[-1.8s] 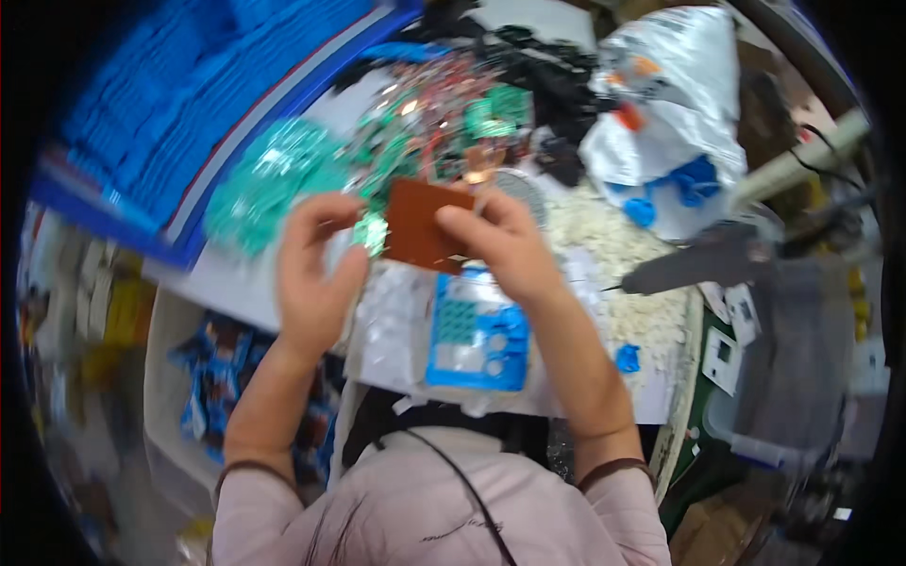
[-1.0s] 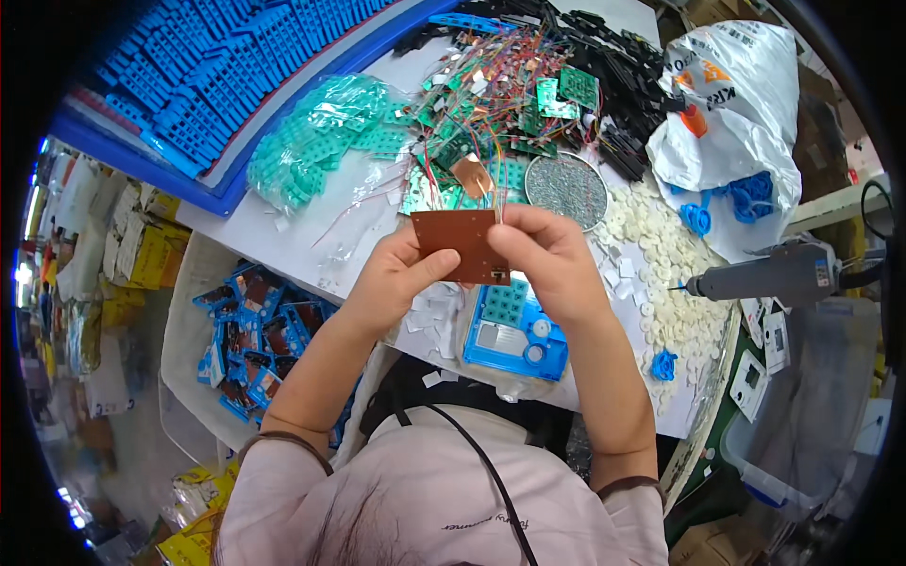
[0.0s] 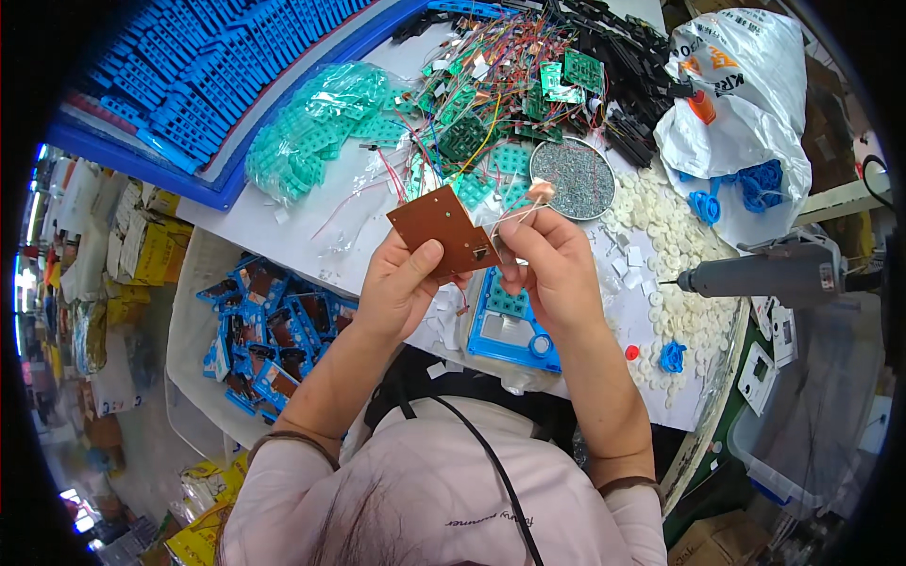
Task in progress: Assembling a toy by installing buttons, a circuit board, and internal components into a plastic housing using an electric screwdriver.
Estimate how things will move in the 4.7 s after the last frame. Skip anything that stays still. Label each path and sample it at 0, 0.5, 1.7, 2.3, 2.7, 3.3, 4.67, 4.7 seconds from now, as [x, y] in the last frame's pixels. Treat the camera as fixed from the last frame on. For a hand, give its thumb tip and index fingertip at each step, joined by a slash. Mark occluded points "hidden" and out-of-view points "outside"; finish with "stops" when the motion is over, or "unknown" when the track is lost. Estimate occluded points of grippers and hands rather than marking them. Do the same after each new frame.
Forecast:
brown circuit board with wires: [442, 233] [431, 243] [463, 272] [431, 311] [515, 393] [523, 306] [514, 289] [513, 289]
left hand: [428, 243]/[443, 214] [417, 256]/[433, 223] [435, 277]/[479, 250] [434, 323]/[453, 315] [496, 401]/[490, 388] [471, 381]/[481, 322] [479, 355]/[500, 315] [480, 353]/[501, 315]
right hand: [499, 226]/[499, 236] [514, 227]/[513, 241] [540, 288]/[529, 305] [589, 375]/[582, 388] [587, 446]/[613, 385] [535, 290]/[531, 286] [504, 357]/[516, 305] [503, 356]/[515, 305]

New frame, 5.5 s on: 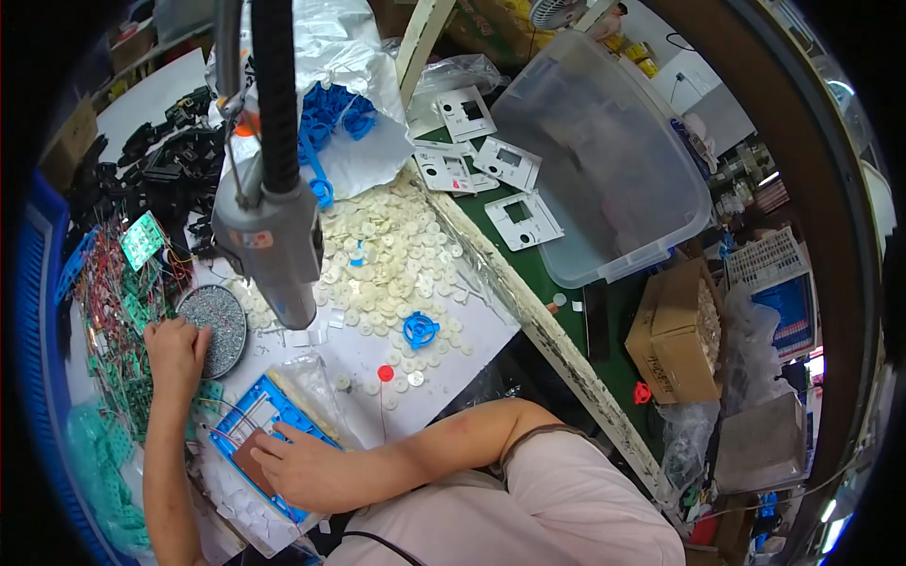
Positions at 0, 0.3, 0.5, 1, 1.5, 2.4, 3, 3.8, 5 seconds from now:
gray electric screwdriver: [272, 248] [272, 248] [272, 248] [221, 364] [233, 362] [355, 167] [345, 306] [307, 339] [308, 441]
left hand: [203, 331]/[192, 344] [198, 361]/[188, 366] [220, 429]/[213, 429] [264, 456]/[255, 455] [265, 452]/[251, 446] [210, 304]/[205, 306] [268, 481]/[263, 475] [291, 487]/[285, 482] [204, 332]/[209, 331]
right hand: [295, 494]/[276, 471] [295, 501]/[251, 467] [290, 324]/[304, 231] [209, 477]/[177, 421] [208, 466]/[183, 409] [224, 327]/[198, 275] [225, 456]/[207, 407] [214, 479]/[213, 441] [256, 531]/[252, 498]

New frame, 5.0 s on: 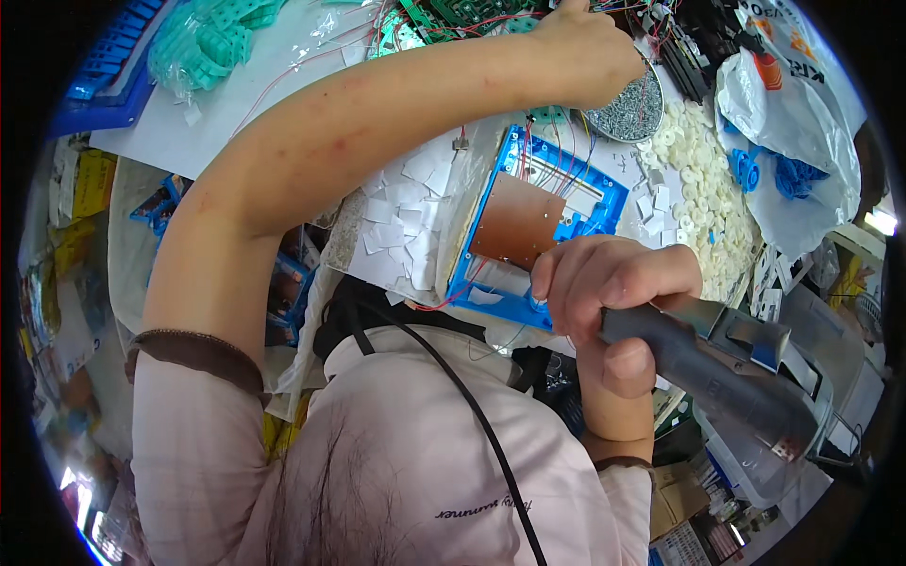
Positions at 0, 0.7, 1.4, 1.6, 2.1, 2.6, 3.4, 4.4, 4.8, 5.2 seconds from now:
gray electric screwdriver: [708, 368] [758, 386] [732, 312] [720, 261] [731, 230] [814, 285] stops
left hand: [602, 75]/[595, 77] [500, 242]/[503, 230] [485, 270]/[490, 235] [473, 287]/[477, 256] [472, 276]/[477, 259] [475, 301]/[481, 291] [474, 275]/[474, 275] [490, 280]/[492, 268] [496, 285]/[494, 273] [500, 275]/[505, 266]
right hand: [616, 386]/[601, 312] [725, 473]/[728, 343] [690, 348]/[664, 231] [639, 235]/[616, 174] [638, 215]/[614, 152] [663, 347]/[704, 335] [519, 306]/[531, 301] [523, 277]/[531, 273] stops

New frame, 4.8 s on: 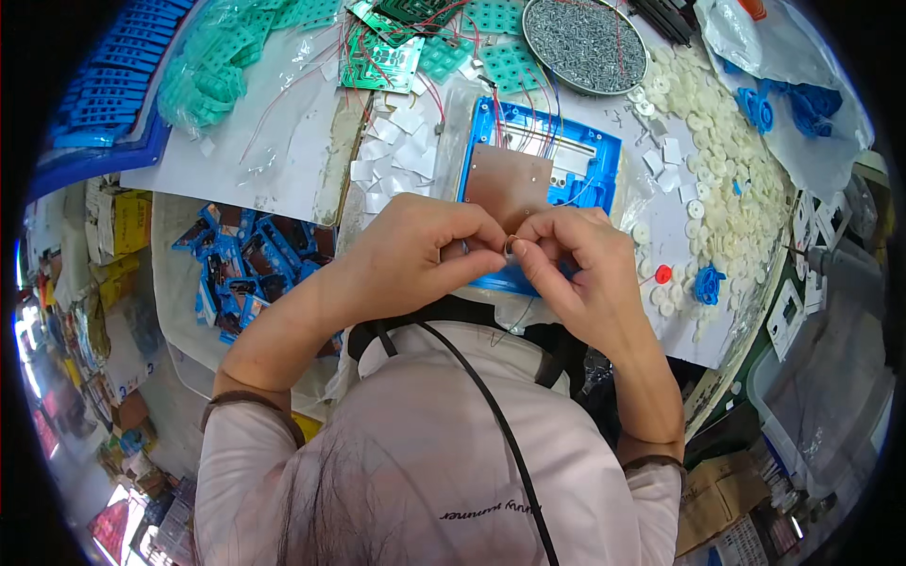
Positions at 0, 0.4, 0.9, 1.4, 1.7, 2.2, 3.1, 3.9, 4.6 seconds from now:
left hand: [493, 258]/[491, 247] [497, 248]/[499, 238] [479, 250]/[481, 237] [484, 253]/[483, 242] [492, 260]/[490, 251] [488, 226]/[493, 227] [469, 259]/[481, 250] [425, 275]/[416, 268] [474, 218]/[469, 216]
right hand: [523, 249]/[530, 245] [518, 249]/[526, 245] [522, 248]/[528, 243] [519, 248]/[527, 241] [519, 260]/[519, 238] [510, 279]/[506, 259] [519, 280]/[510, 249] [508, 303]/[487, 247] [506, 311]/[498, 258]

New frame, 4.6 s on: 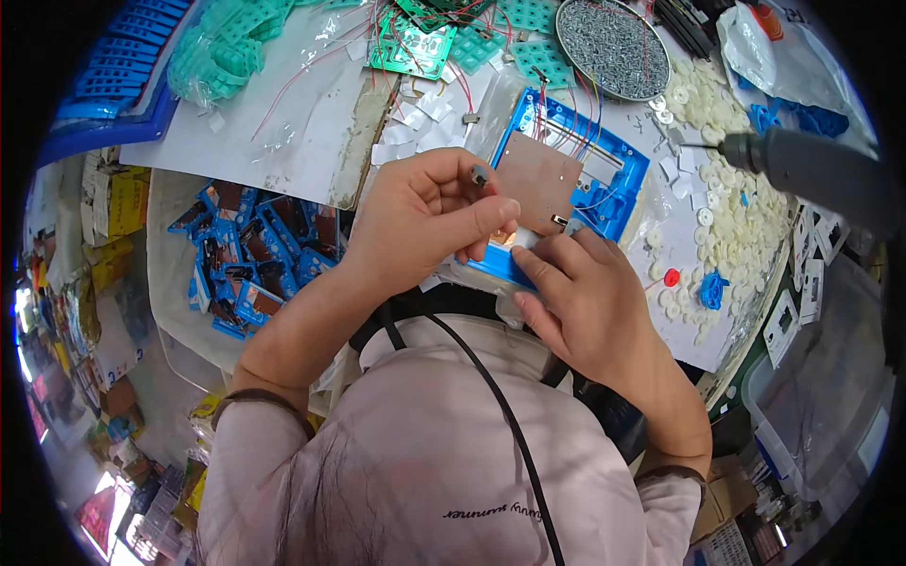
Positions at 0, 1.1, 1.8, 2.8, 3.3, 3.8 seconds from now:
left hand: [503, 210]/[498, 207] [584, 251]/[592, 234] [507, 301]/[544, 292] [522, 262]/[558, 239] [535, 172]/[542, 153] [577, 130]/[577, 117]
right hand: [525, 306]/[521, 252] [575, 310]/[576, 294] [572, 308]/[577, 302] [593, 180]/[607, 189] [569, 177]/[573, 173] [550, 241]/[556, 196]

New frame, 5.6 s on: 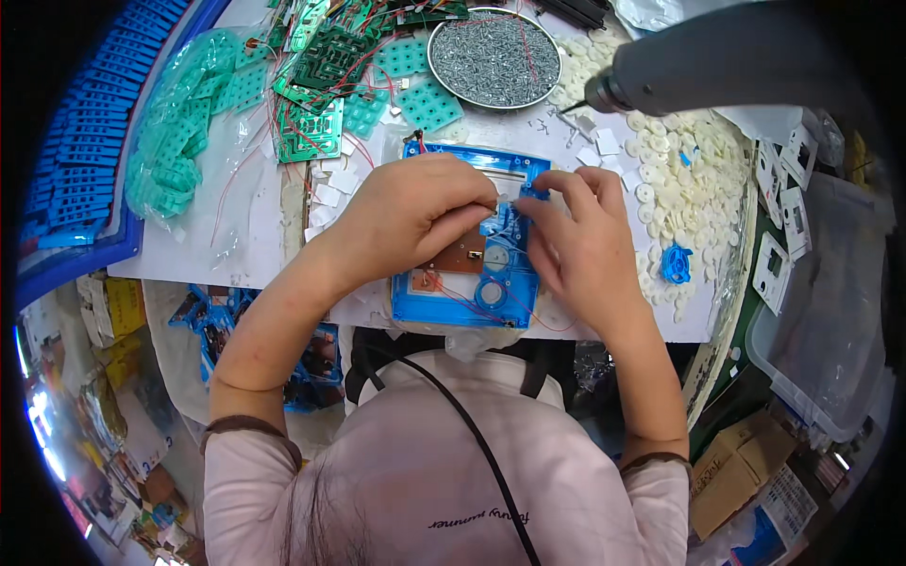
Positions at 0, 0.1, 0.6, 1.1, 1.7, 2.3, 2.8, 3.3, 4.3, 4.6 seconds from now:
left hand: [476, 211]/[485, 199] [478, 210]/[488, 199] [486, 215]/[489, 205] [472, 249]/[479, 233] [428, 131]/[405, 128] [471, 181]/[473, 170] [477, 189]/[477, 182] [489, 197]/[487, 196] [482, 185]/[484, 176] [485, 186]/[485, 177]
right hand: [539, 237]/[530, 209] [537, 238]/[533, 215] [637, 259]/[643, 243] [431, 119]/[413, 105] [502, 173]/[507, 163] [500, 221]/[514, 221] [502, 234]/[517, 235] [503, 246]/[512, 242] [517, 227]/[513, 212] [510, 214]/[512, 203]

